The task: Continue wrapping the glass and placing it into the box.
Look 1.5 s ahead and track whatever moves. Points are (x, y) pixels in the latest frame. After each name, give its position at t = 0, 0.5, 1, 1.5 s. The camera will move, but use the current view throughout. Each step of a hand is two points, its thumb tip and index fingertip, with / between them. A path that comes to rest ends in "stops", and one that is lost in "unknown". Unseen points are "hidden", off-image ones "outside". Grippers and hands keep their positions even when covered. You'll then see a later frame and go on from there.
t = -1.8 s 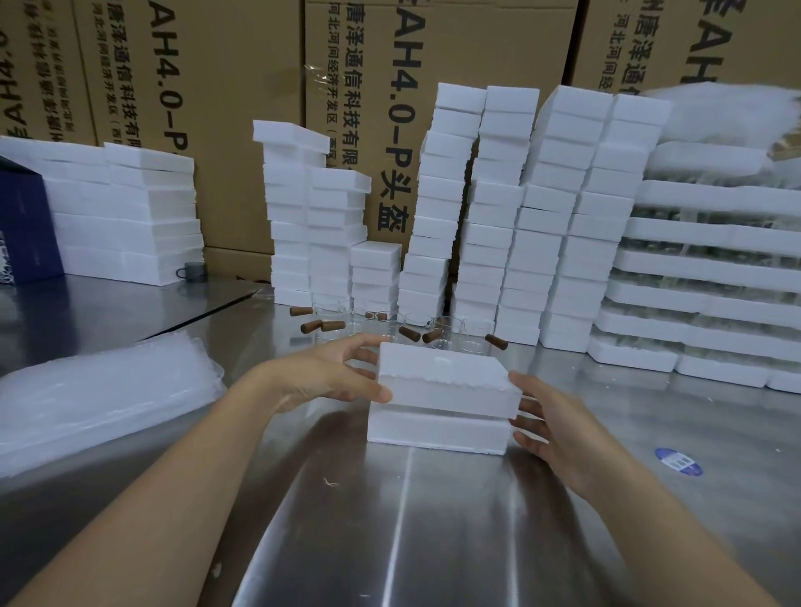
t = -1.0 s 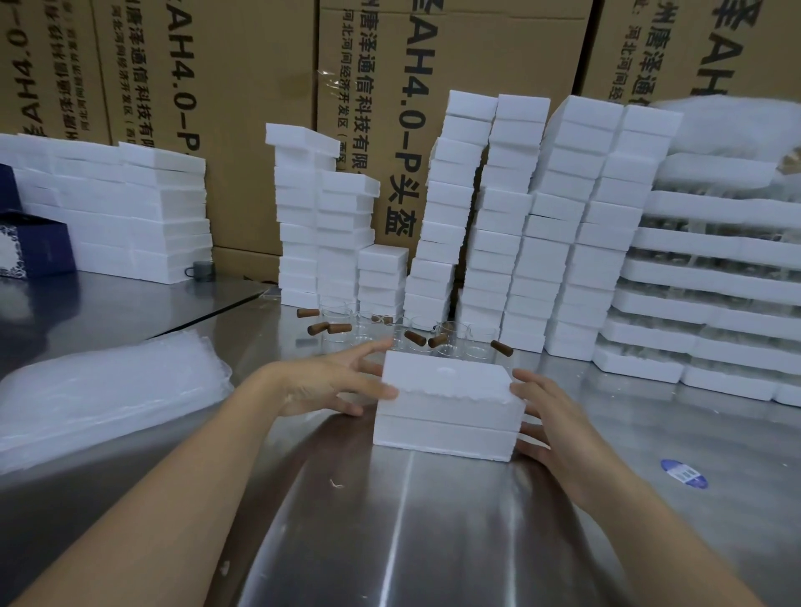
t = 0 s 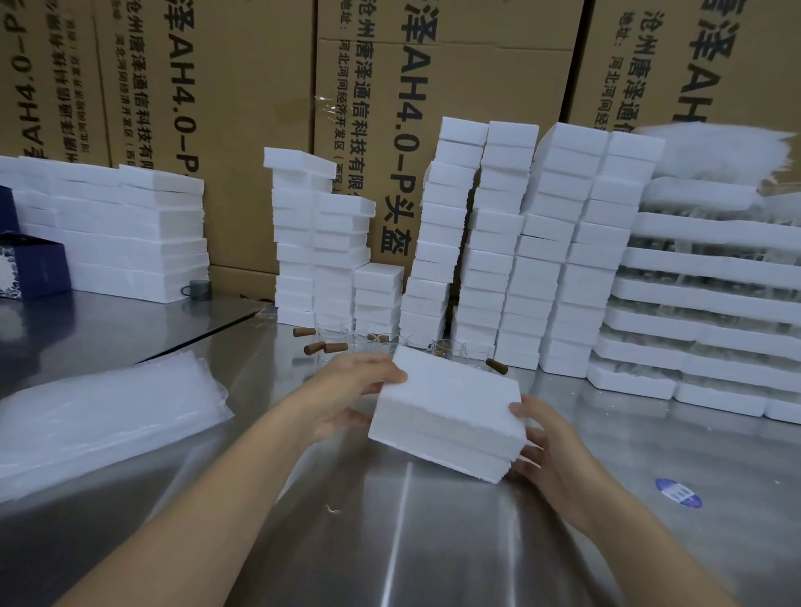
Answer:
closed white foam box: (448, 414) (444, 436) (455, 410) (476, 448)
left hand: (406, 376)/(410, 366) (403, 352)/(407, 351) (447, 373)/(442, 368) (475, 411)/(477, 407)
right hand: (504, 407)/(496, 399) (479, 420)/(456, 424) (479, 394)/(478, 369) (515, 378)/(492, 390)

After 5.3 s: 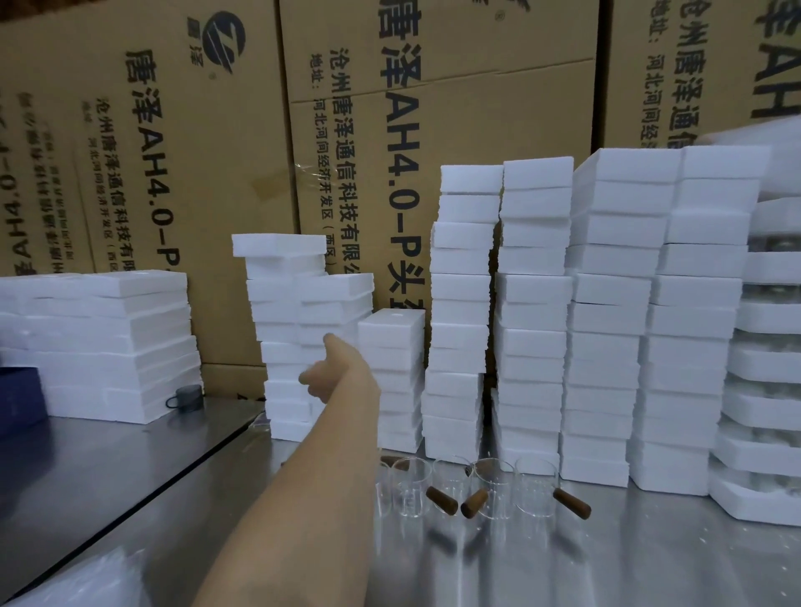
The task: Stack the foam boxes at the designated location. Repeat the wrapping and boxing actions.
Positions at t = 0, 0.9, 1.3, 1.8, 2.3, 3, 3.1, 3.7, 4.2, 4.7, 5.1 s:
white foam box half: (279, 245) hidden hidden hidden outside outside outside outside outside outside outside
white foam box half: (284, 267) hidden hidden hidden outside outside stops

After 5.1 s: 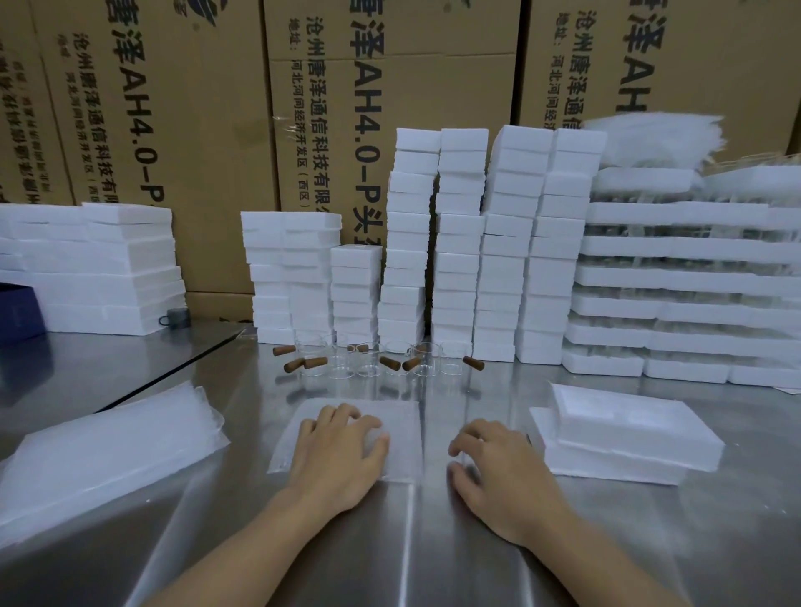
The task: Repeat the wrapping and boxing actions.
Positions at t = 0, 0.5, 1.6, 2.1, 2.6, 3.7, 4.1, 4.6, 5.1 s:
bubble wrap pouch: (348, 438) (354, 412) (338, 406) (324, 440) (334, 439) (330, 447) stops
glass cup with wooden handle: (449, 359) (449, 359) (456, 374) (476, 423) (467, 429) (443, 357) (491, 332) (440, 415) (445, 393)
left hand: (383, 428)/(381, 416) (410, 437)/(407, 406) (407, 442)/(404, 412) (409, 434)/(388, 435) (383, 420)/(379, 426) (392, 407)/(391, 406) (398, 402)/(403, 406) (461, 418)/(461, 427) (419, 370)/(421, 388)
right hand: (453, 461)/(449, 450) (451, 397)/(451, 389) (472, 388)/(482, 395) (471, 441)/(489, 469) (479, 429)/(491, 449) (464, 387)/(469, 381) (488, 367)/(460, 371) (444, 427)/(424, 442) (433, 416)/(458, 373)

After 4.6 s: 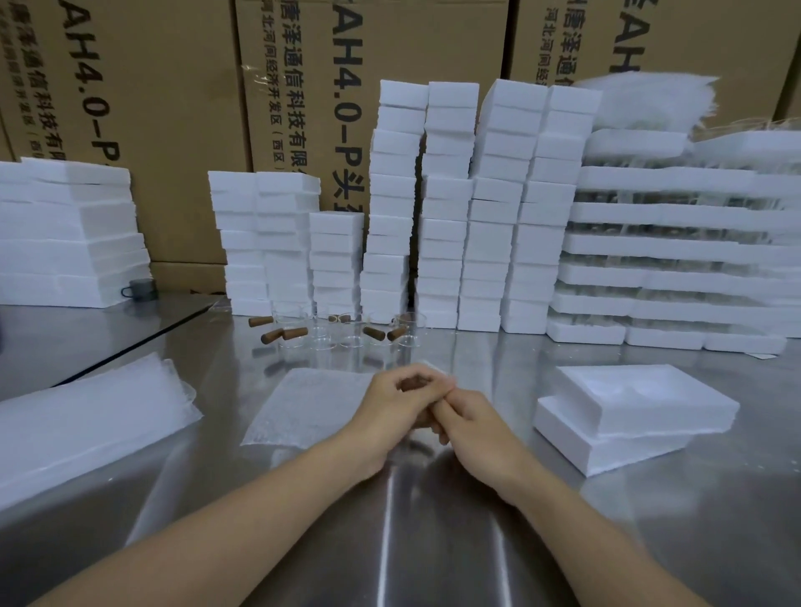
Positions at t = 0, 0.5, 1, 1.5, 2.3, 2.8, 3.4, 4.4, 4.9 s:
bubble wrap pouch: (320, 408) (320, 408) (320, 408) (320, 408) (320, 408) (320, 408) (320, 408) (326, 408) (376, 387)
glass cup with wooden handle: (429, 386) (436, 362) (440, 339) (437, 338) (438, 349) (427, 345) (400, 365) (440, 357) (418, 373)
left hand: (453, 387)/(452, 396) (410, 337)/(412, 355) (411, 328)/(417, 367) (406, 344)/(419, 359) (447, 373)/(424, 328) (436, 370)/(412, 318) (417, 383)/(412, 333) (380, 379)/(377, 390) (416, 377)/(416, 371)
right hand: (435, 396)/(414, 412) (425, 385)/(451, 339) (433, 370)/(461, 311) (425, 367)/(466, 315) (424, 379)/(454, 330) (453, 346)/(431, 356) (417, 368)/(430, 367) (442, 385)/(432, 399) (429, 408)/(425, 427)

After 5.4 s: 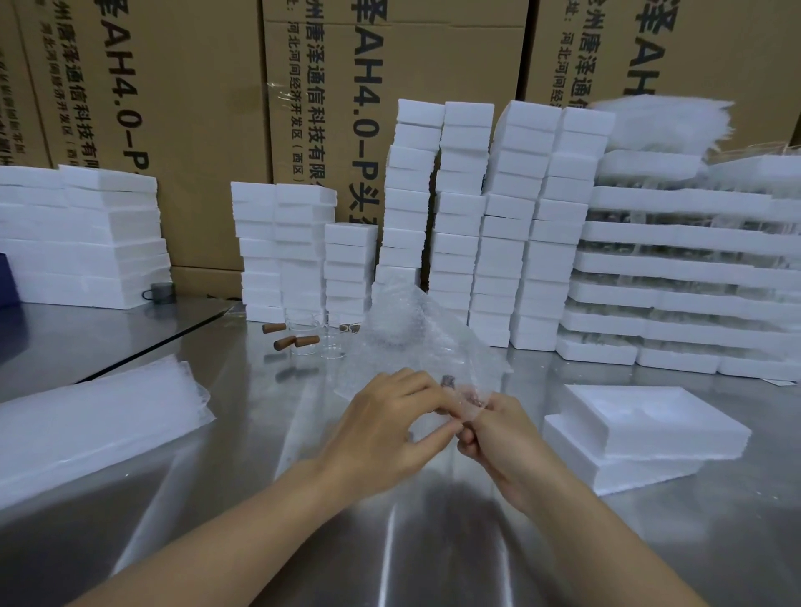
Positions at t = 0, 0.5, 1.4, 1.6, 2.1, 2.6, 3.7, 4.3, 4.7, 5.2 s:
bubble wrap pouch: (419, 350) (413, 366) (441, 399) (440, 401) (429, 391) (439, 384) (411, 402) (411, 403) (411, 383) (409, 398)
glass cup with wooden handle: (423, 354) (415, 362) (408, 391) (407, 387) (400, 381) (399, 382) (400, 403) (401, 399) (405, 383) (408, 403)
left hand: (461, 421)/(461, 408) (391, 376)/(384, 329) (420, 364)/(430, 364) (410, 359)/(405, 345) (394, 356)/(393, 345) (393, 377)/(397, 364) (419, 390)/(425, 395) (421, 381)/(426, 383) (420, 368)/(421, 373) (426, 388)/(426, 390)
right hand: (447, 404)/(433, 410) (432, 412)/(427, 414) (408, 419)/(401, 420) (408, 412)/(404, 413) (465, 413)/(490, 367) (486, 380)/(505, 366) (427, 407)/(412, 388) (433, 385)/(437, 378) (443, 375)/(438, 365) (423, 404)/(405, 412)

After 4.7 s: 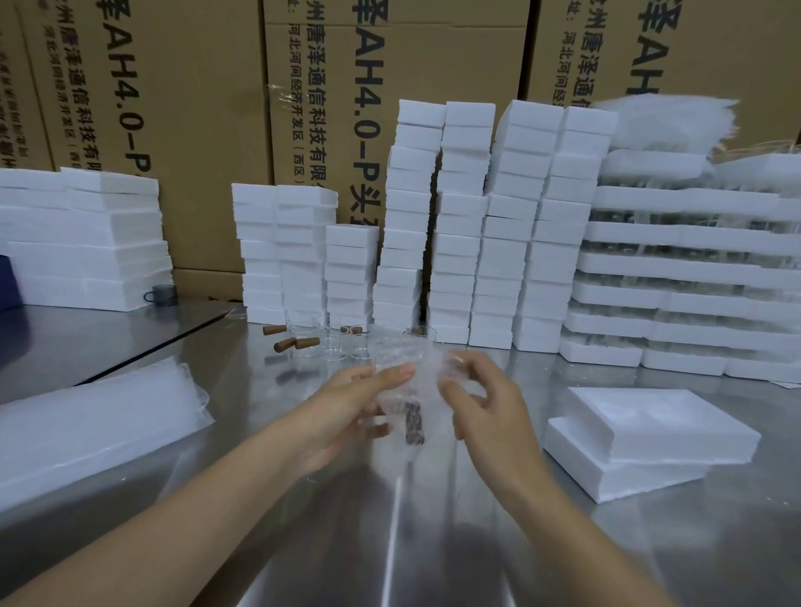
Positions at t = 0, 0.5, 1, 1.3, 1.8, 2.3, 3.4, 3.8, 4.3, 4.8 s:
white foam box half: (661, 424) (661, 424) (661, 424) (661, 424) (661, 424) (661, 424) (439, 397) (400, 425) (390, 438) (391, 438)
bubble wrap pouch: (411, 386) (408, 402) (402, 394) (395, 372) (403, 408) (383, 390) (334, 342) (352, 347) (382, 387) (384, 391)
glass cup with wooden handle: (405, 386) (408, 406) (402, 399) (395, 374) (399, 408) (379, 392) (333, 348) (350, 352) (380, 390) (380, 395)
left hand: (420, 370)/(421, 375) (426, 390)/(426, 393) (423, 386)/(420, 383) (406, 372)/(397, 355) (421, 421)/(417, 376) (398, 370)/(391, 370) (345, 340)/(338, 340) (361, 343)/(344, 327) (399, 397)/(387, 354) (398, 403)/(389, 370)
right hand: (444, 377)/(438, 368) (424, 407)/(406, 415) (408, 419)/(397, 393) (414, 403)/(422, 386) (420, 416)/(426, 401) (476, 391)/(477, 365) (475, 441)/(420, 395) (424, 448)/(416, 432) stops

